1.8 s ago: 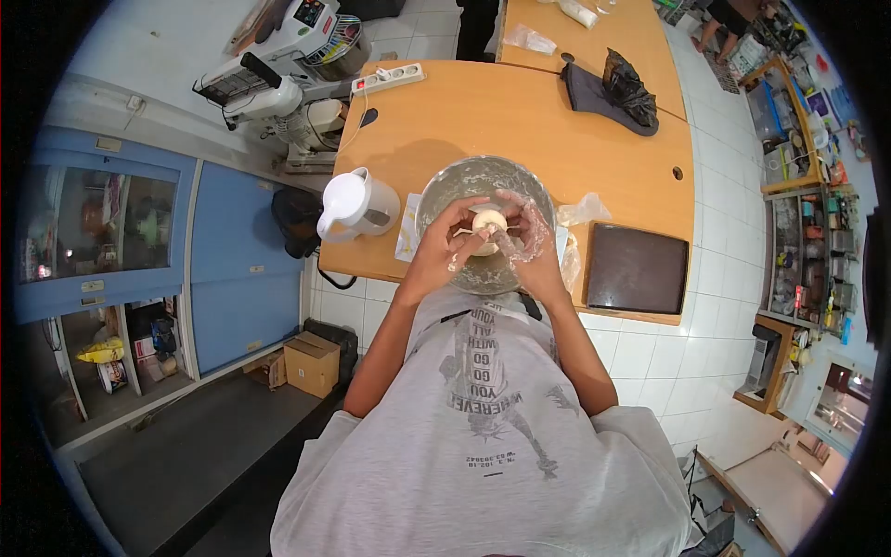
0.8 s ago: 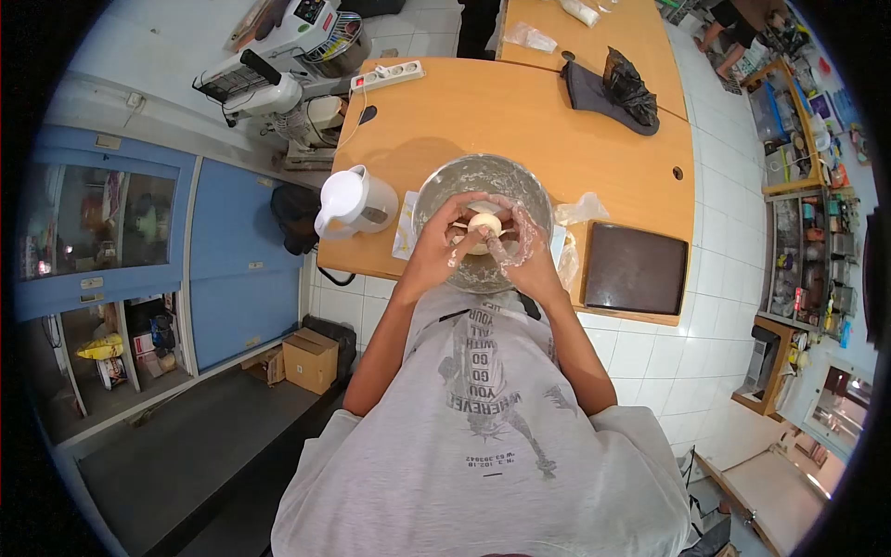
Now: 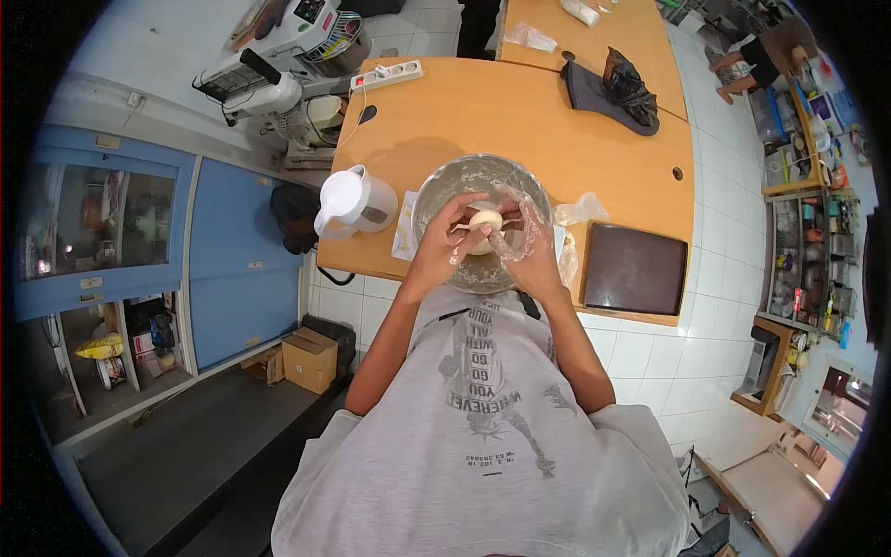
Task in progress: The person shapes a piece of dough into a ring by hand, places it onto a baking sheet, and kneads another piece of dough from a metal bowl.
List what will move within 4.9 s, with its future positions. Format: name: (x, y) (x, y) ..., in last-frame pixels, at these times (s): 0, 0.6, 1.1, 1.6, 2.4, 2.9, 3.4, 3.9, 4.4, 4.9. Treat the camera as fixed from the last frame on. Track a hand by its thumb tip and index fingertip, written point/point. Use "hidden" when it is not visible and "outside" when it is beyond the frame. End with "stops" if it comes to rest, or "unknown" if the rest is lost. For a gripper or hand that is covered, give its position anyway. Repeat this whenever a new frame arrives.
right hand: (489, 228)/(499, 185) (489, 231)/(498, 190) (483, 229)/(492, 194) (486, 232)/(488, 199) (489, 227)/(493, 198) (487, 228)/(490, 202) (486, 230)/(489, 207) (492, 228)/(493, 203) stops

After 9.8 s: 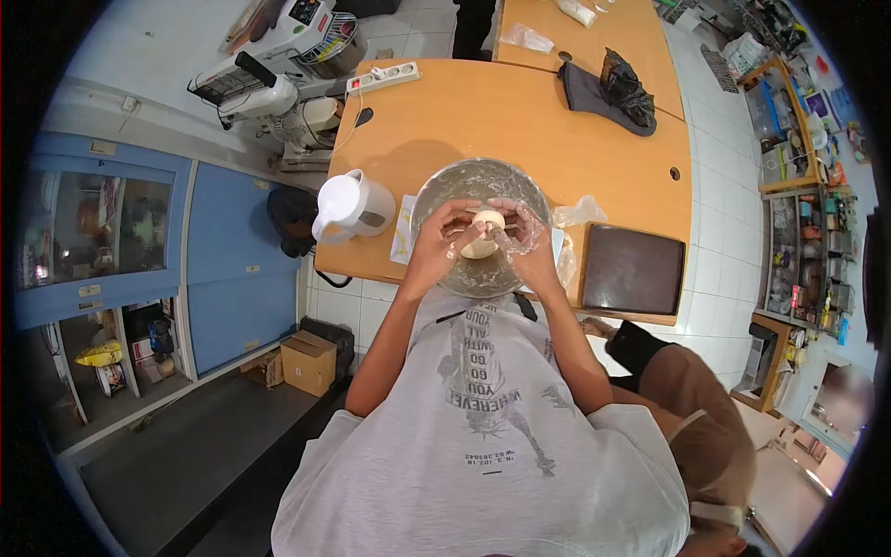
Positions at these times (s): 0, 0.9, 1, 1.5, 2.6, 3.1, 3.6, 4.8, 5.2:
left hand: (482, 226)/(480, 203) (475, 207)/(478, 192) (479, 210)/(482, 197) (492, 227)/(486, 198) (492, 215)/(488, 199) (491, 217)/(492, 202) (483, 213)/(482, 198) (487, 223)/(484, 199) (482, 215)/(481, 196)
right hand: (489, 225)/(493, 200) (496, 215)/(497, 194) (493, 216)/(493, 200) (504, 212)/(498, 202) (506, 214)/(502, 193) (499, 220)/(499, 199) (503, 219)/(502, 193) (497, 220)/(497, 195) (498, 224)/(499, 197)

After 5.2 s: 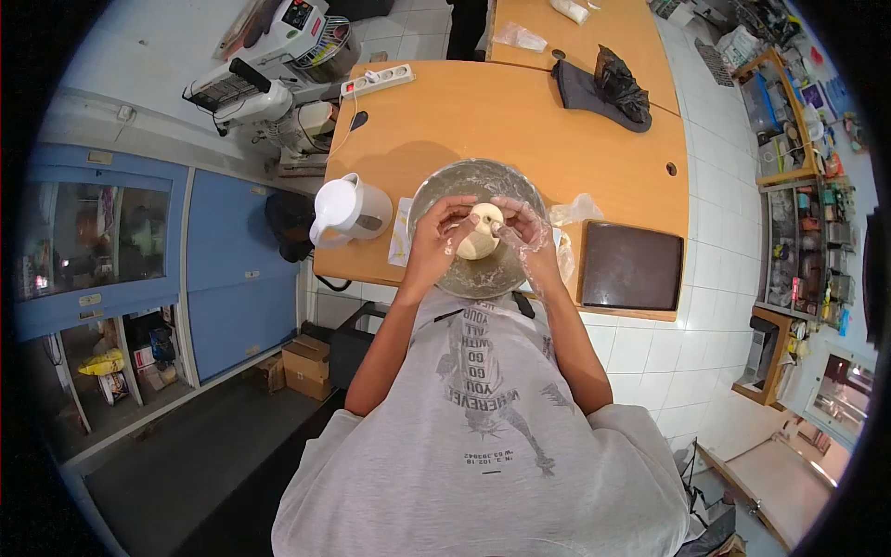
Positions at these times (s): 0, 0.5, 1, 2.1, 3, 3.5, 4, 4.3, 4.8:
small dough ring: (486, 217) (487, 221) (491, 215) (487, 220) (488, 209) (474, 219) (465, 230) (481, 229) (521, 248)
left hand: (477, 217)/(476, 198) (481, 225)/(480, 211) (487, 222)/(485, 203) (481, 222)/(479, 196) (484, 220)/(478, 194) (469, 225)/(467, 200) (458, 231)/(460, 206) (469, 230)/(472, 207) (506, 239)/(512, 225)
right hand: (494, 225)/(494, 198) (491, 228)/(493, 204) (495, 219)/(497, 195) (492, 222)/(493, 200) (494, 214)/(493, 193) (478, 224)/(480, 202) (470, 234)/(473, 218) (497, 231)/(496, 215) (545, 253)/(540, 240)

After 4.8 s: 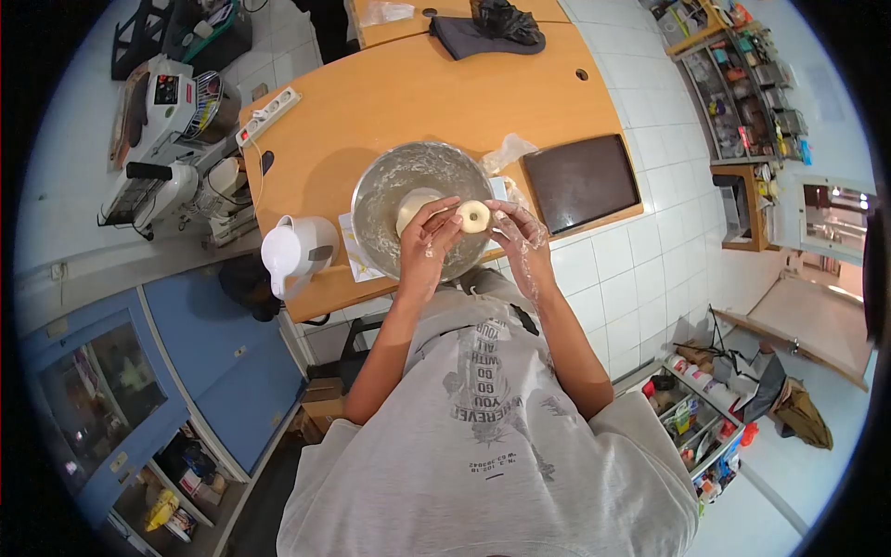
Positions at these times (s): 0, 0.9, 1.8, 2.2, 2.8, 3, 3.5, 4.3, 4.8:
small dough ring: (473, 216) (613, 163) (622, 154) (616, 145) stops
left hand: (456, 215)/(455, 198) (615, 168)/(608, 155) (624, 154)/(619, 149) (615, 142)/(612, 142) (614, 139)/(609, 140) (614, 141)/(607, 142) (617, 146)/(609, 139) (581, 172)/(574, 167) (381, 220)/(376, 210)
right hand: (498, 211)/(488, 200) (627, 162)/(620, 151) (626, 155)/(624, 148) (621, 143)/(620, 135) (616, 145)/(615, 135) (621, 142)/(621, 133) (624, 156)/(626, 142) (618, 162)/(615, 150) (470, 190)/(462, 180)

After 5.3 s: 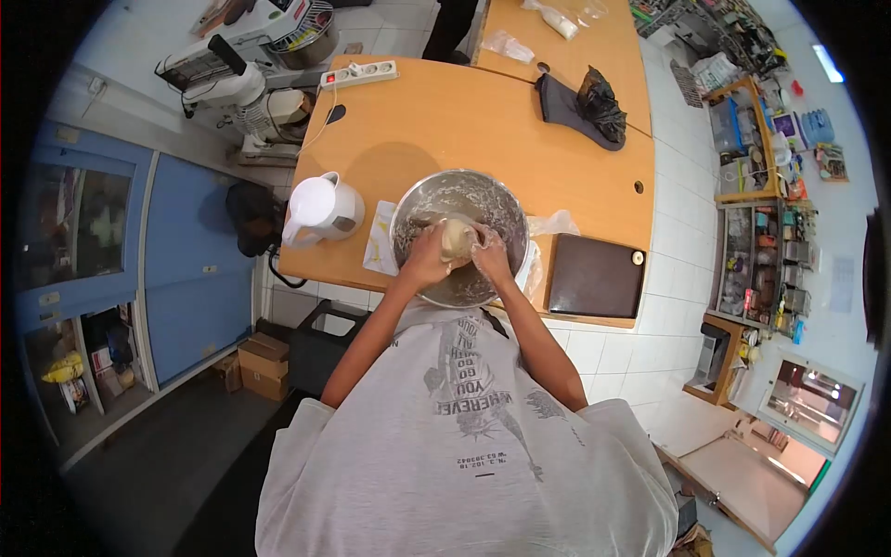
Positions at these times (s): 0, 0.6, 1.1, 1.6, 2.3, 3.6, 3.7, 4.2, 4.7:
large dough lump: (455, 240) (460, 242) (458, 245) (458, 244) (432, 240) (449, 227) (454, 231) (455, 242) (445, 242)
left hand: (463, 256)/(444, 215) (459, 265)/(462, 216) (454, 267)/(459, 221) (453, 264)/(461, 224) (408, 196)/(399, 161) (395, 207)/(399, 180) stops
right hand: (467, 228)/(472, 222) (479, 230)/(476, 229) (478, 231)/(472, 231) (484, 229)/(474, 231) (420, 241)/(441, 209) (434, 228)/(446, 205) (445, 224)/(458, 207) (454, 236)/(466, 218) (459, 262)/(456, 230)

